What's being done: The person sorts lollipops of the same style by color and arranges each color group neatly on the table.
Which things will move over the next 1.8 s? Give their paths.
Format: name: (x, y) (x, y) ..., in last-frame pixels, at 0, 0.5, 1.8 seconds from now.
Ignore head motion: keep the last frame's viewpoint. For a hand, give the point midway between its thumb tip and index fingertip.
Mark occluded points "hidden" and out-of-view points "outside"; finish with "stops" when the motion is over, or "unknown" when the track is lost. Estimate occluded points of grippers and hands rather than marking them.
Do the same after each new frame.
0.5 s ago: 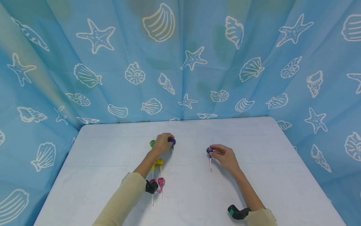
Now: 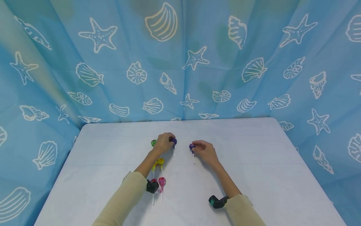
purple lollipop: (192, 148) (183, 143) (182, 143)
right hand: (195, 144) (187, 139) (186, 139)

